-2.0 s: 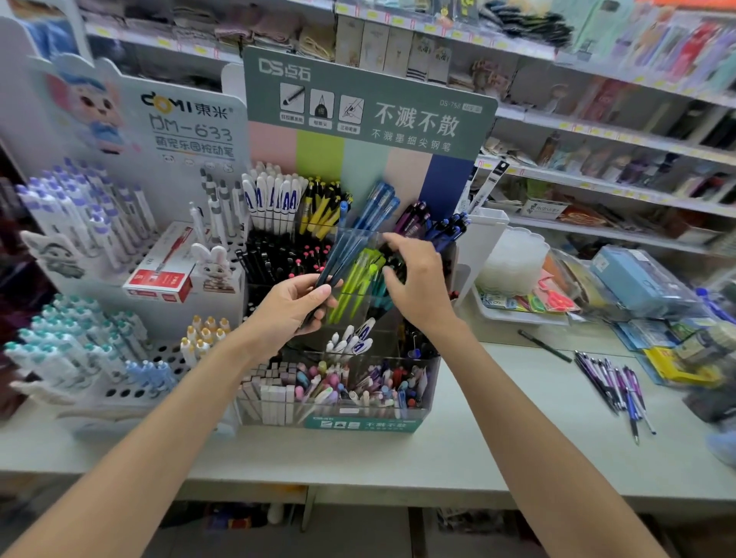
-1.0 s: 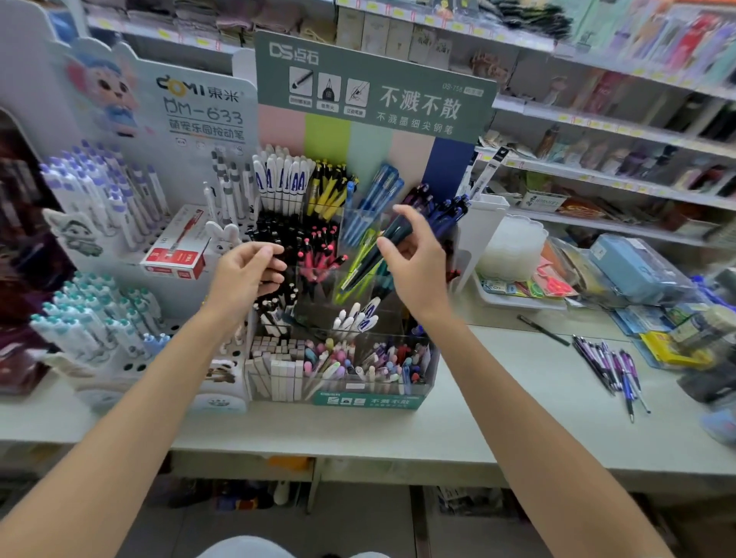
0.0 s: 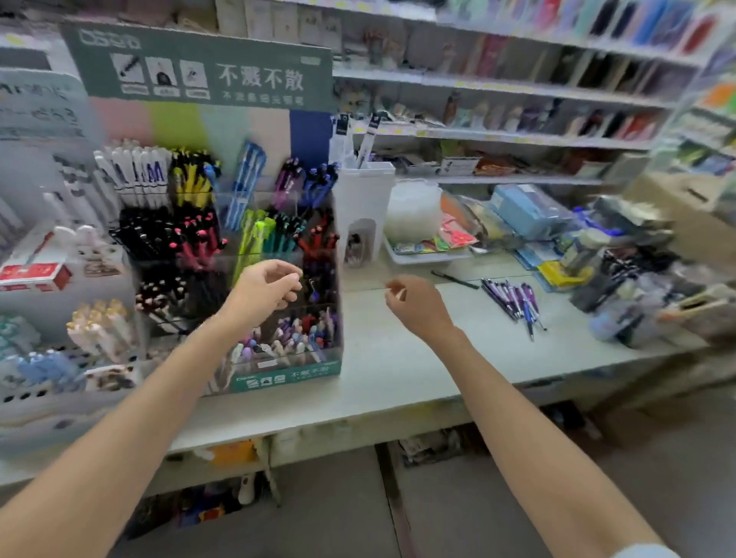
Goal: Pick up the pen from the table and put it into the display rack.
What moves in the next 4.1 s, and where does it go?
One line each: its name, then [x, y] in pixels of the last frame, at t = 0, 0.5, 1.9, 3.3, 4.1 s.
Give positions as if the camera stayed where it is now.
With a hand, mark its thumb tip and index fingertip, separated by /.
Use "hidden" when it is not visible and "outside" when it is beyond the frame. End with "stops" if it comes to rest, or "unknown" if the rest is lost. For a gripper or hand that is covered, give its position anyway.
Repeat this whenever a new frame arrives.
blue pen with black grip: [528, 319] [528, 319] [528, 319] [538, 292] [502, 250]
white pen with blue clip: hidden hidden [527, 314] [530, 293] [496, 254]
bunch of purple pens: [503, 297] [503, 297] [503, 297] [519, 269] [496, 249]
white and black pens: hidden hidden [503, 301] [516, 269] [491, 247]
left hand: [294, 277]/[301, 278] [488, 318]/[487, 316] [503, 292]/[467, 293] [535, 279]/[532, 277] [520, 265]/[513, 262]
right hand: [390, 295]/[387, 289] [563, 342]/[560, 331] [537, 303]/[532, 295] [510, 247]/[501, 235] [506, 258]/[485, 259]

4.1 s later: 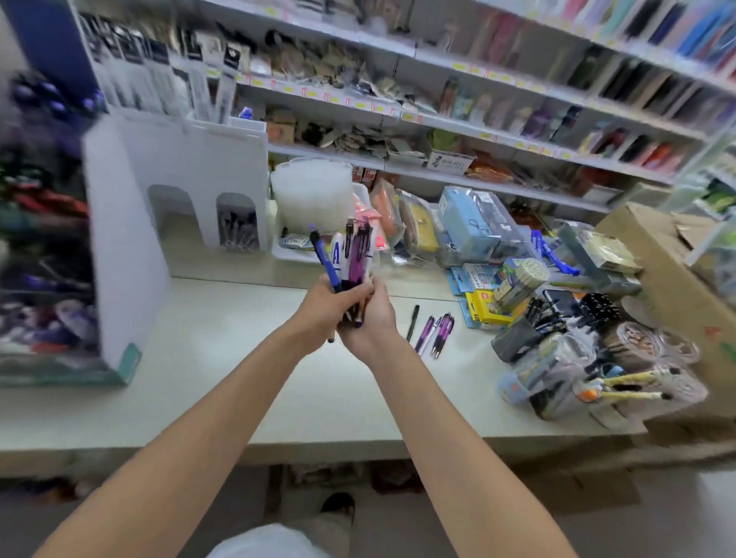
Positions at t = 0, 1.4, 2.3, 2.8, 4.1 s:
blue pen with black grip: [328, 267] outside outside outside outside
white pen with blue clip: [336, 270] outside outside outside outside
bunch of purple pens: [358, 262] outside outside outside [21, 97]
white and black pens: [346, 259] outside outside outside outside
left hand: [374, 292]/[370, 286] outside outside outside outside
right hand: [371, 278]/[341, 274] outside outside outside [3, 76]/[37, 57]

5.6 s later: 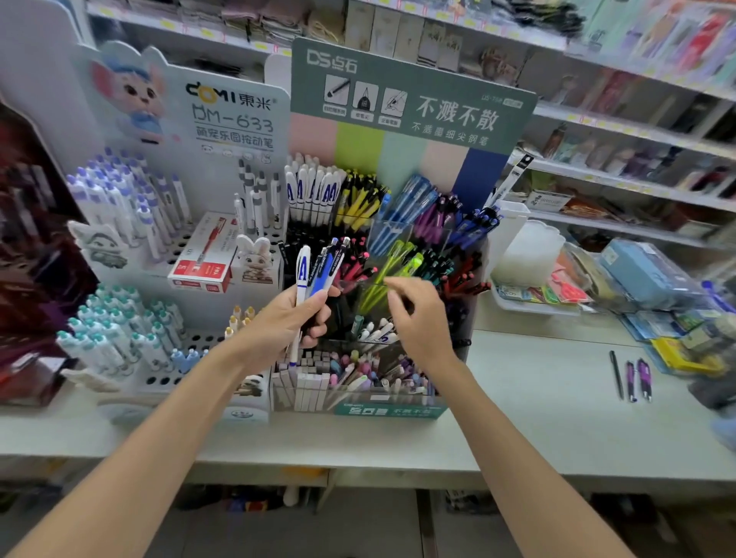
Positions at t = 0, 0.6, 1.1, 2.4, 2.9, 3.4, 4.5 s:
blue pen with black grip: [321, 277] [329, 244] [338, 251] [240, 271] [242, 274] [246, 273] [378, 245]
white pen with blue clip: [300, 293] [300, 260] [310, 252] [201, 287] [200, 290] [205, 288] [349, 253]
white and black pens: [333, 267] [391, 240] [359, 216] [304, 309] [312, 302] [306, 308] hidden
left hand: [327, 292]/[340, 297] [325, 261]/[342, 262] [330, 259]/[339, 276] [231, 287]/[252, 290] [232, 288]/[253, 293] [236, 287]/[256, 291] [365, 256]/[380, 271]
right hand: [391, 294]/[385, 281] [402, 219]/[397, 213] [372, 184]/[362, 200] [286, 302]/[287, 315] [298, 301]/[313, 308] [302, 307]/[316, 286] [390, 234]/[394, 206]

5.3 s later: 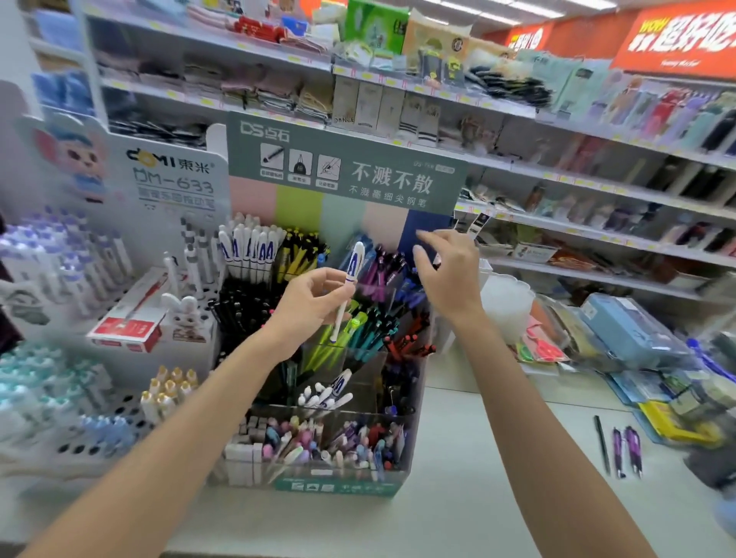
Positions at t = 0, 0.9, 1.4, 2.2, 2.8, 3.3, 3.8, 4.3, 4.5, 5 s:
white pen with blue clip: [347, 285] [316, 345] [321, 403] hidden hidden hidden hidden hidden hidden hidden
bunch of purple pens: [628, 451] [628, 451] [628, 451] [628, 451] [628, 451] [626, 447] [602, 410] [524, 383] [512, 397] [371, 393]
white pen with blue clip: [620, 456] [620, 456] [620, 456] [620, 456] [620, 456] [614, 449] [606, 440] [532, 401] [524, 400] [399, 391]
left hand: [352, 289]/[355, 287] [235, 328]/[234, 326] [287, 376]/[288, 375] [589, 483]/[573, 468] [638, 462]/[585, 427] [614, 467]/[607, 459] [620, 427]/[620, 422] [552, 396]/[554, 396] [539, 409]/[547, 407] [388, 409]/[394, 420]
right hand: [419, 247]/[417, 237] [340, 333]/[344, 318] [414, 414]/[412, 391] [695, 542]/[683, 520] [685, 503]/[671, 483] [665, 486]/[647, 466] [597, 385]/[589, 362] [537, 372]/[530, 376] [524, 385]/[522, 392] [398, 371]/[396, 380]

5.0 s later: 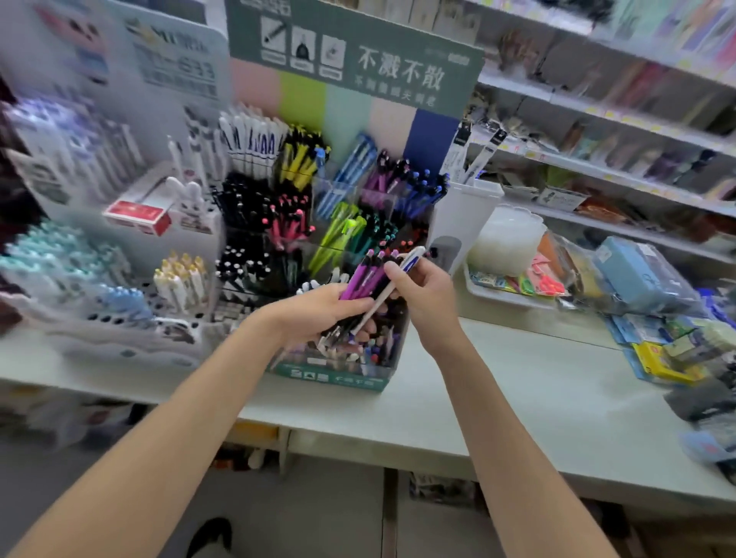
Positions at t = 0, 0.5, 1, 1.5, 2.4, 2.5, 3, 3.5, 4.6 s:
bunch of purple pens: [361, 285] [251, 243] [252, 227] [191, 164] [242, 169] [277, 166] [408, 110] [364, 155] [364, 155]
white pen with blue clip: [389, 289] [362, 255] [327, 291] stops
slim black pen: hidden [283, 248] [285, 234] [268, 161] hidden hidden hidden hidden hidden
left hand: [375, 300]/[381, 312] [271, 263]/[286, 273] [272, 247]/[290, 256] [221, 186]/[246, 192] [277, 209]/[279, 223] [284, 199]/[298, 219] [314, 159]/[322, 163] [320, 169]/[300, 137] [319, 166]/[300, 133]
right hand: [388, 267]/[386, 277] [378, 244]/[405, 224] [332, 262]/[332, 251] [274, 138]/[293, 114] [253, 167]/[262, 146] [299, 158]/[309, 150] [426, 118]/[445, 106] [385, 151]/[394, 139] [359, 173]/[361, 159]

